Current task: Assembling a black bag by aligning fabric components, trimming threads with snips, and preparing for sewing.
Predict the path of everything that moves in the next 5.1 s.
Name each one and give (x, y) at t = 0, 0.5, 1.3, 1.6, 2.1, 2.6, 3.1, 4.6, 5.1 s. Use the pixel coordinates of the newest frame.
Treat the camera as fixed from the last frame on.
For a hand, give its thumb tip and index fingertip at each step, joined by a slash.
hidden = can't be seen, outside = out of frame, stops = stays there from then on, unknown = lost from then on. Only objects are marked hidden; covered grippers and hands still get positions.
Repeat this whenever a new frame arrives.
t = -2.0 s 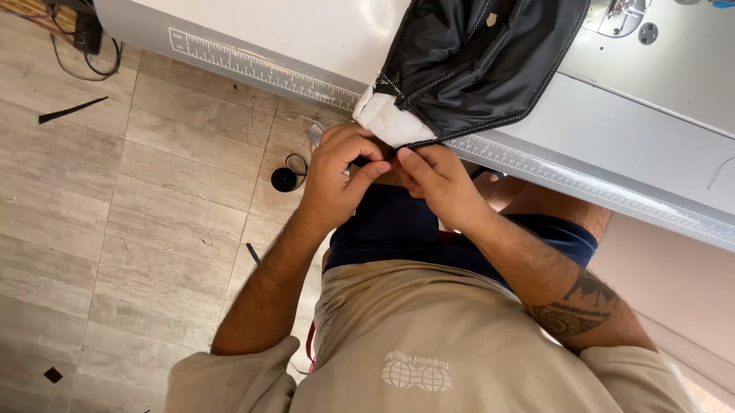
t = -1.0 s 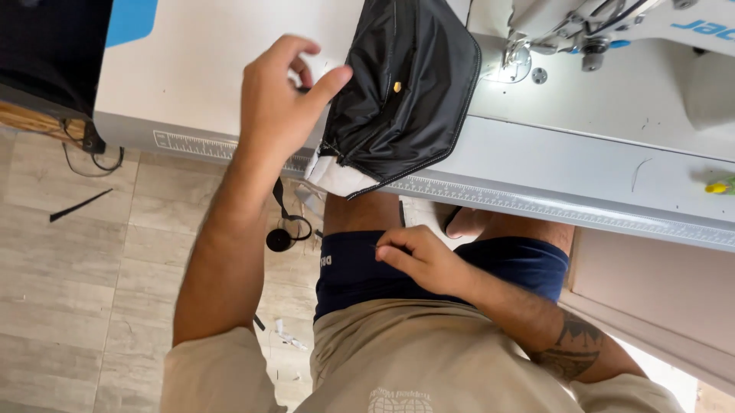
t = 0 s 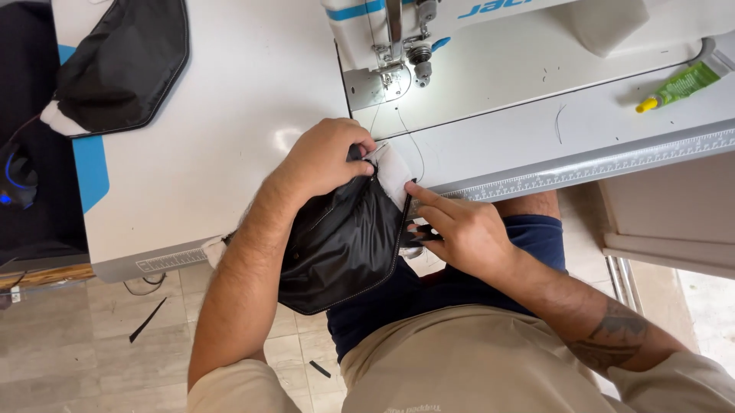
black bag panel with white ends: (342, 239) (351, 240) (358, 253) (355, 251) (363, 254) (369, 249) (373, 244) (388, 290) (390, 269)
black thread snips: (423, 234) (419, 237) hidden hidden (390, 205) (403, 163) (458, 134) (490, 146) (506, 113)
black binding tape strip: (356, 151) (342, 148) hidden hidden hidden (337, 164) (339, 165) hidden hidden
left hand: (369, 172)/(370, 155) (360, 153)/(362, 151) (342, 176)/(340, 188) (278, 164)/(283, 161) (368, 155)/(374, 159) (357, 145)/(358, 153) (361, 146)/(358, 153) (395, 263)/(371, 255) (368, 287)/(352, 231)
right hand: (412, 229)/(425, 216) (408, 231)/(420, 215) (363, 199)/(376, 188) (363, 196)/(374, 184) (379, 208)/(387, 192) (391, 166)/(402, 156) (440, 132)/(446, 130) (480, 147)/(492, 136) (432, 213)/(421, 210)

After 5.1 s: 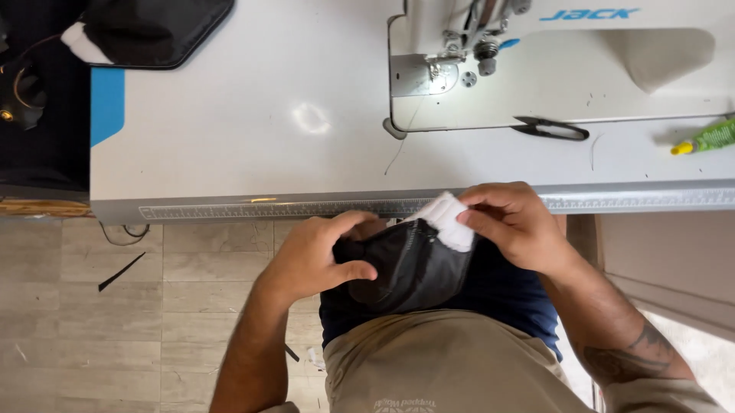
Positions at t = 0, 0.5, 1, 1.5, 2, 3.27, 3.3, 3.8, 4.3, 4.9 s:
black bag panel with white ends: (411, 262) (365, 236) (318, 163) (297, 112) stops
black binding tape strip: hidden (208, 215) (268, 240) (333, 267) (404, 297) (484, 212) (475, 209) (577, 207) (500, 190) (508, 198)
left hand: (386, 275)/(375, 217) (251, 223)/(250, 199) unknown
right hand: (460, 214)/(448, 209) (469, 169)/(472, 175) (390, 235)/(389, 215) (343, 300)/(337, 282) (403, 309)/(403, 310) (675, 124)/(664, 135) (672, 118)/(659, 131) (613, 140)/(639, 149) (504, 181)/(514, 174) (515, 195)/(516, 191)

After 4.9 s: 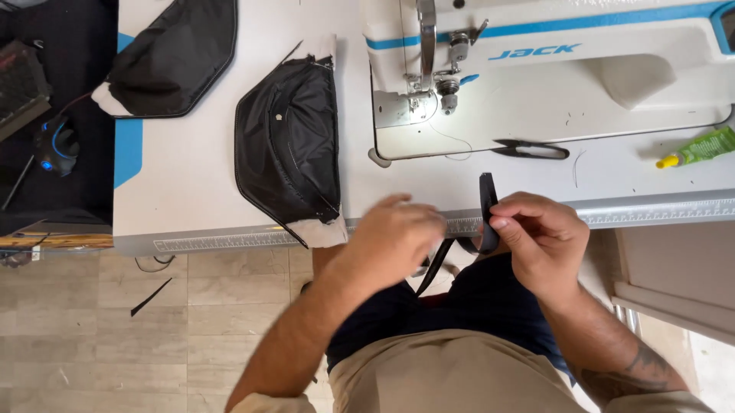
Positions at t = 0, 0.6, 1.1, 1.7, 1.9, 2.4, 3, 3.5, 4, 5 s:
black bag panel with white ends: (289, 143) (337, 214) (358, 233) (363, 238) stops
black binding tape strip: (488, 218) (435, 202) (418, 223) (420, 221) (420, 219) (421, 213) (422, 211) (422, 206) (423, 207) (423, 201)
left hand: (433, 220)/(441, 215) (372, 164)/(372, 125) (406, 207)/(400, 171) (412, 196)/(418, 158) (410, 197)/(419, 157) (407, 193)/(417, 158) (410, 191)/(419, 157) stops
right hand: (494, 215)/(495, 211) (440, 186)/(434, 177) (420, 186)/(418, 172) (422, 194)/(423, 180) (423, 195)/(423, 181) (429, 187)/(425, 177) (426, 188)/(425, 182) (432, 184)/(429, 167) (429, 190)/(427, 173) (431, 164)/(421, 145)

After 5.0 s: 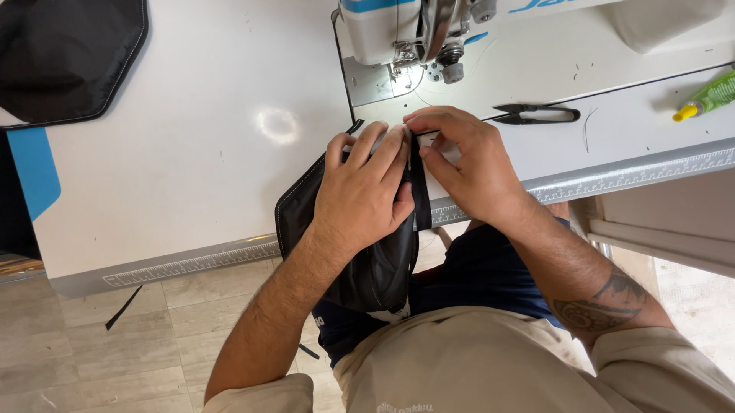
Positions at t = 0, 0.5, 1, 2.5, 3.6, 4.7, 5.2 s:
black bag panel with white ends: (358, 247) (360, 246) (361, 248) (371, 221) (370, 211) (371, 209) (370, 219)
black binding tape strip: (420, 193) (422, 192) (424, 200) (435, 187) (434, 185) (440, 191) (431, 169)
left hand: (407, 181)/(407, 141) (404, 180)/(405, 142) (405, 180)/(403, 143) (403, 144)/(401, 97) (403, 131)/(393, 89) (401, 123)/(390, 81) (403, 154)/(400, 120)
right hand: (425, 148)/(411, 126) (437, 150)/(428, 136) (436, 163)/(422, 170) (475, 29)/(482, 33) (432, 116)/(409, 104) (435, 117)/(411, 104) (465, 208)/(444, 204)

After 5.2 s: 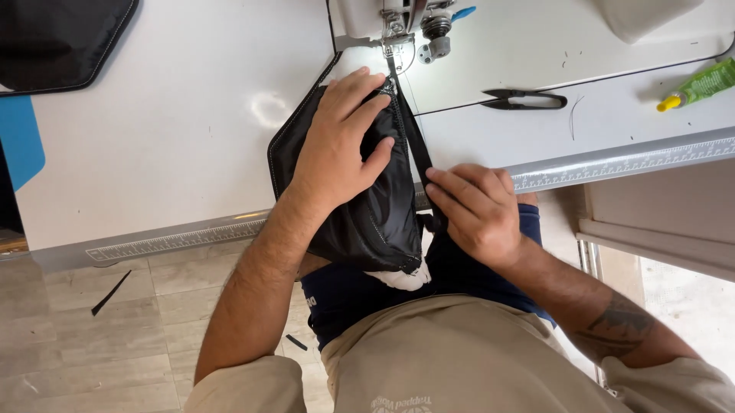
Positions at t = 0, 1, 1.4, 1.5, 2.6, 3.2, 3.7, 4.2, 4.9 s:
black binding tape strip: (418, 149) (407, 158) (411, 162) (410, 161) (406, 161) (416, 168) (414, 175) (412, 166) (413, 168)
left hand: (391, 134)/(389, 99) (377, 140)/(397, 106) (383, 146)/(397, 107) (383, 145)/(397, 107) (392, 143)/(399, 101) (403, 146)/(405, 102) (399, 144)/(401, 104) (396, 139)/(399, 100) (396, 137)/(398, 99)
right hand: (450, 188)/(430, 184) (435, 212)/(415, 205) (434, 117)/(406, 106) (435, 117)/(405, 106) unknown

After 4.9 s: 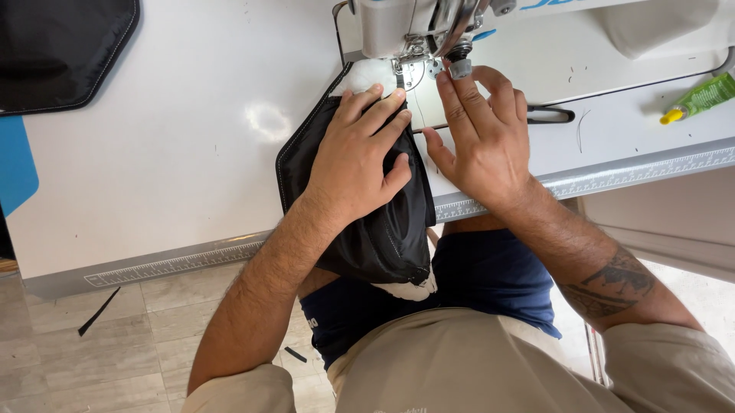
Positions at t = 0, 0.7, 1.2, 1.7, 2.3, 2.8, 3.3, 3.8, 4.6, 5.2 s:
black bag panel with white ends: (365, 212) (367, 210) (373, 206) (372, 204) (374, 202) (374, 201) (373, 189) (373, 166) stops
black binding tape strip: (425, 184) (429, 188) (434, 184) (434, 183) (436, 182) (435, 183) (445, 193) (431, 156) (434, 176) (435, 185)
left hand: (408, 153)/(409, 115) (409, 155)/(409, 114) (406, 146)/(403, 102) (403, 145)/(401, 106) (404, 147)/(404, 108) (402, 141)/(401, 102) (403, 131)/(395, 92) (382, 166)/(403, 146) (383, 174)/(411, 138) (380, 170)/(405, 136)
right hand: (424, 120)/(442, 76) (435, 120)/(444, 88) (432, 129)/(418, 124) (432, 123)/(423, 124) (434, 119)/(412, 109) (424, 120)/(407, 106) (431, 127)/(416, 117) (451, 207)/(439, 198) (446, 134)/(429, 130) (432, 137)/(413, 126)

